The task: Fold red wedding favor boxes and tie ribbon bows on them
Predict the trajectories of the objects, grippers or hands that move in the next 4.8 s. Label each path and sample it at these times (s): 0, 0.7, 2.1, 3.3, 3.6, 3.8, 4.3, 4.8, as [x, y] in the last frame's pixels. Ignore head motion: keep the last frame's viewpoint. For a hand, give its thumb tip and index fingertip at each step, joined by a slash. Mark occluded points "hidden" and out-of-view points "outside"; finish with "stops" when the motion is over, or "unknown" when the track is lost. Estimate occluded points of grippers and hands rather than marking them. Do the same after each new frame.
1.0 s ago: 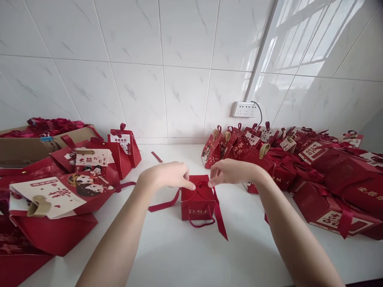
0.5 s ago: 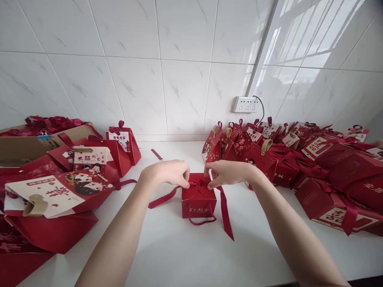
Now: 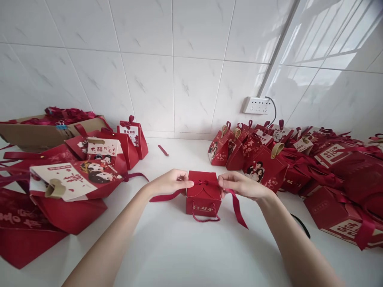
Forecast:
small red favor box with cord handles: [203, 195] [206, 196] [206, 197] [206, 199] [205, 198] [206, 198] [206, 199] [207, 202]
red satin ribbon: [203, 184] [206, 186] [210, 185] [210, 185] [209, 185] [208, 181] [210, 178] [212, 176]
left hand: [196, 182]/[184, 185] [197, 187]/[185, 189] [198, 188]/[185, 190] [197, 188]/[186, 192] [198, 188]/[187, 191] [198, 190]/[187, 191] [211, 179]/[211, 181] [210, 176]/[215, 173]
right hand: [218, 181]/[226, 190] [223, 187]/[232, 190] [239, 172]/[224, 156] [225, 179]/[229, 185] [216, 182]/[220, 188] [212, 178]/[214, 184] [217, 175]/[216, 174] [214, 176]/[212, 176]

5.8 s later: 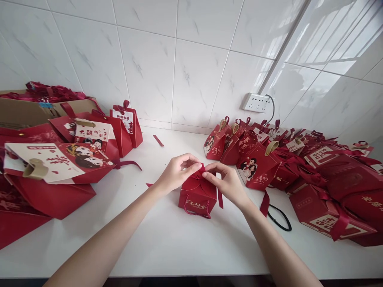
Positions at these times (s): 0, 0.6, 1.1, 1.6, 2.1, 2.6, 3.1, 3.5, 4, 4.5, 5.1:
red satin ribbon: [202, 170] [203, 170] [199, 170] [199, 170] [202, 171] [198, 171] [200, 170] [201, 172] [203, 176] [201, 176] [204, 179]
left hand: [203, 164]/[201, 166] [201, 162]/[200, 164] [196, 164]/[194, 162] [191, 175]/[182, 179] [201, 165]/[202, 175] [194, 172]/[196, 175] [202, 174]/[198, 175] [202, 172]/[198, 176] [206, 171]/[200, 176] [203, 170]/[199, 174] [198, 173]/[192, 175]
right hand: [203, 172]/[203, 173] [210, 171]/[206, 173] [202, 173]/[201, 171] [201, 171]/[199, 174] [200, 175]/[198, 178] [202, 173]/[199, 176] [205, 173]/[203, 176] [205, 172]/[203, 175] [205, 173]/[205, 174] [205, 180]/[204, 181] [214, 174]/[215, 182]

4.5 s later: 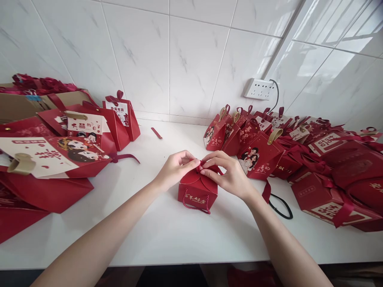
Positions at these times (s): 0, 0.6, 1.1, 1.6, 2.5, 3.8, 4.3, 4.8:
red satin ribbon: [200, 167] [203, 170] [203, 173] [200, 174] [200, 174] [211, 177] [212, 177] [208, 177]
left hand: [202, 161]/[197, 165] [196, 164]/[190, 167] [193, 171]/[186, 171] [194, 168]/[182, 173] [188, 177]/[174, 174] [208, 176]/[193, 156] [209, 177]/[189, 154] [210, 180]/[188, 151]
right hand: [203, 171]/[202, 172] [213, 165]/[214, 173] [217, 172]/[217, 178] [216, 178]/[226, 186] [218, 177]/[229, 188] [216, 152]/[216, 161] [202, 155]/[203, 160] [201, 164]/[206, 166]

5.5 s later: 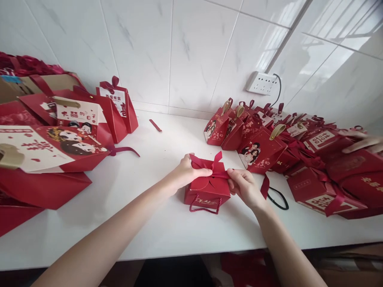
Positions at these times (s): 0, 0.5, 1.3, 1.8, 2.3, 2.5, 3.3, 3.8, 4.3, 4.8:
small red favor box with cord handles: [207, 186] [206, 183] [206, 185] [207, 184] [205, 184] [208, 189] [184, 165] [191, 167] [198, 159] [198, 156]
red satin ribbon: [215, 171] [206, 170] [206, 174] [207, 174] [209, 171] [215, 179] [184, 154] [196, 161] [197, 160] [201, 159]
left hand: [217, 170]/[196, 156] [186, 143]/[177, 167] [196, 173]/[181, 175] [194, 173]/[180, 175] [197, 164]/[190, 169] [201, 156]/[199, 166] [179, 139]/[177, 142] [195, 155]/[184, 139] [194, 155]/[187, 134] [200, 156]/[186, 140]
right hand: [227, 169]/[233, 189] [226, 171]/[230, 190] [225, 171]/[235, 194] [227, 177]/[241, 196] [235, 171]/[222, 165] [223, 216]/[221, 177] [191, 186]/[201, 168] [210, 151]/[207, 150] [205, 178]/[208, 142] [206, 174]/[210, 139]

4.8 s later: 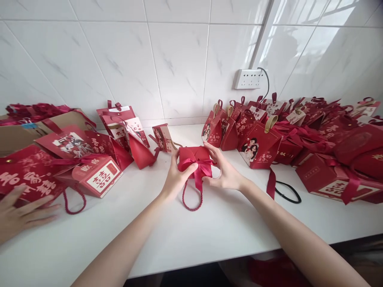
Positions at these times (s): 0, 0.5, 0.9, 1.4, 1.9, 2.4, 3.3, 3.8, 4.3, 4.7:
small red favor box with cord handles: [194, 163] [190, 159] [191, 160] [190, 160] [194, 159] [199, 156] [198, 155] [195, 158] [195, 158] [192, 160]
red satin ribbon: [198, 164] [194, 161] [196, 163] [195, 162] [196, 161] [200, 156] [198, 155] [197, 158] [196, 160] [194, 161]
left hand: [196, 162]/[182, 148] [194, 159]/[177, 147] [194, 160]/[178, 147] [193, 159]/[178, 148] [194, 163]/[179, 147] [190, 159]/[187, 159] [187, 157]/[184, 162] [183, 156]/[179, 165] [180, 157]/[178, 165] [195, 160]/[184, 152]
right hand: [205, 178]/[202, 144] [205, 165]/[211, 173] [202, 171]/[210, 180] [206, 178]/[216, 182] [209, 154]/[212, 160] [215, 150]/[217, 156] [215, 152]/[216, 155] [214, 152]/[216, 160] [211, 154]/[209, 159] [209, 154]/[206, 162]

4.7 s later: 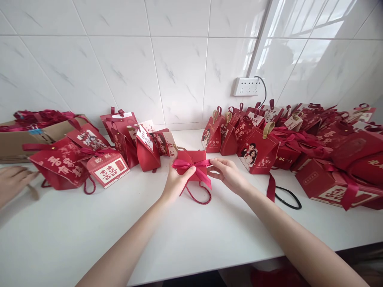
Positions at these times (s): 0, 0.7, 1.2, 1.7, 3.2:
left hand: [195, 165]/[184, 158] [197, 170]/[192, 162] [195, 166]/[180, 155] [194, 166]/[177, 155] [185, 163]/[180, 173]
right hand: [209, 159]/[206, 167] [204, 176]/[214, 180] [204, 182]/[213, 184] [206, 184]/[214, 183] [211, 164]/[209, 155]

